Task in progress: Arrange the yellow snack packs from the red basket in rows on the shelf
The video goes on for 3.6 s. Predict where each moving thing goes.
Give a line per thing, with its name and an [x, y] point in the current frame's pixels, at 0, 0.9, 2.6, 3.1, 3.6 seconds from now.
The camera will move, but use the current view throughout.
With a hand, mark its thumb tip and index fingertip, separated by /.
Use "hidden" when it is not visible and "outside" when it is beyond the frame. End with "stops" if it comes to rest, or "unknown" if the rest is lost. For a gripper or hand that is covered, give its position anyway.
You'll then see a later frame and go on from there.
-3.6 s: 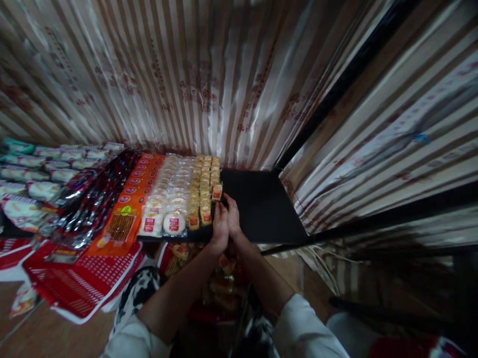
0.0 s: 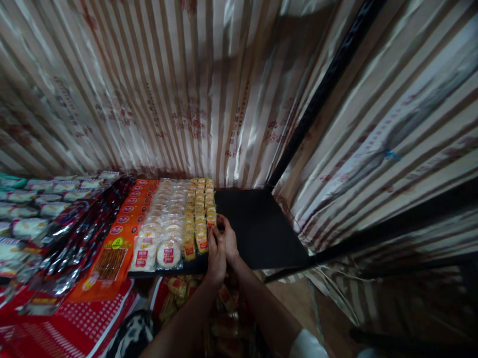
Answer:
yellow snack pack: hidden hidden hidden [206, 309] [220, 250]
left hand: [219, 234]/[213, 227] [219, 249]/[215, 239] unknown
right hand: [212, 227]/[215, 217] [215, 239]/[216, 224] [207, 307]/[201, 293] [212, 315]/[204, 294] [220, 256]/[221, 252]

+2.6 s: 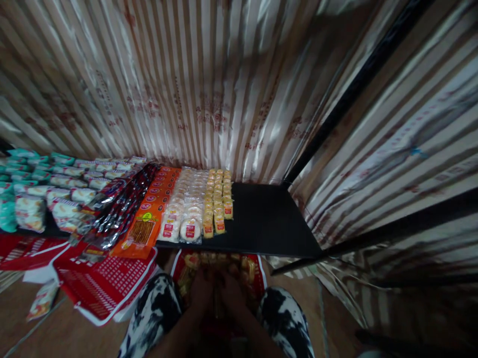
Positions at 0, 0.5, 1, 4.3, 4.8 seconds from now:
yellow snack pack: hidden [223, 277] [239, 230] [229, 216] [229, 216]
right hand: [221, 281]/[215, 270] [227, 285]/[221, 268] [238, 237]/[238, 234] unknown

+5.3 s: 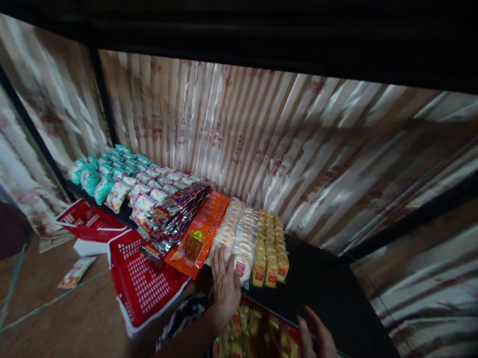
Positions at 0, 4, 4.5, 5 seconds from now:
left hand: [232, 270]/[235, 254] [252, 259]/[252, 244] stops

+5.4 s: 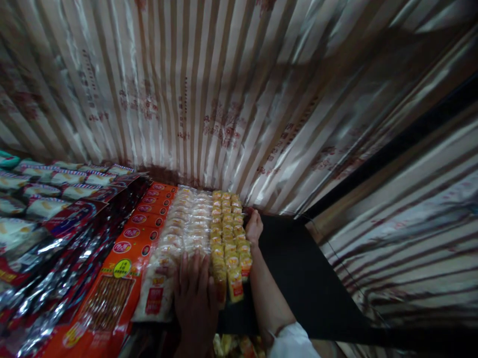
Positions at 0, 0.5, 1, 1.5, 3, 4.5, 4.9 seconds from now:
left hand: [204, 279]/[207, 257] [265, 314]/[258, 284] [266, 312]/[255, 282] [265, 310]/[253, 281] [265, 299]/[256, 276] [266, 296]/[252, 269] [261, 294]/[247, 270]
right hand: [255, 211]/[248, 209] [257, 215]/[251, 212] [260, 216]/[256, 215] [242, 227]/[244, 232] [260, 223]/[243, 221] [256, 207]/[237, 207] [257, 251]/[255, 243]

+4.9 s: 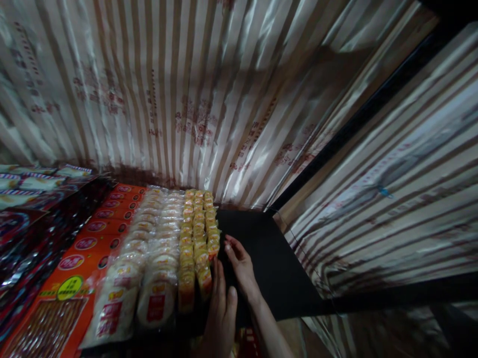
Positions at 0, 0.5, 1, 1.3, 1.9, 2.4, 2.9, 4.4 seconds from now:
yellow snack pack: [214, 253] [213, 258] [216, 264] [221, 268] [231, 275] [228, 271] [227, 273] [219, 271]
yellow snack pack: [205, 280] [203, 283] [203, 283] [202, 278] [200, 275] [201, 266] [200, 264] [203, 268]
left hand: [230, 287]/[219, 265] [238, 303]/[230, 273] [220, 343]/[224, 308] [216, 336]/[217, 304] [208, 319]/[208, 290] [208, 308]/[207, 281] [207, 301]/[207, 276] [189, 347]/[197, 322]
right hand: [227, 245]/[226, 237] [217, 254]/[217, 246] [217, 254]/[216, 248] [217, 253]/[215, 249] [218, 253]/[215, 249] [216, 254]/[214, 249] [216, 254]/[215, 248] [215, 253]/[213, 239]

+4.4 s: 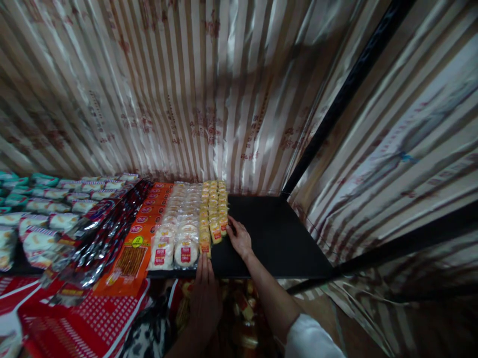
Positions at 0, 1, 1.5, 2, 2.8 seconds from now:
left hand: [210, 280]/[212, 260] [213, 264]/[210, 244] [217, 264]/[212, 244] [217, 263]/[211, 241] [216, 261]/[211, 240]
right hand: [228, 226]/[227, 217] [228, 226]/[227, 217] [228, 226]/[231, 216] [219, 211]/[213, 205] [208, 204]/[204, 204]

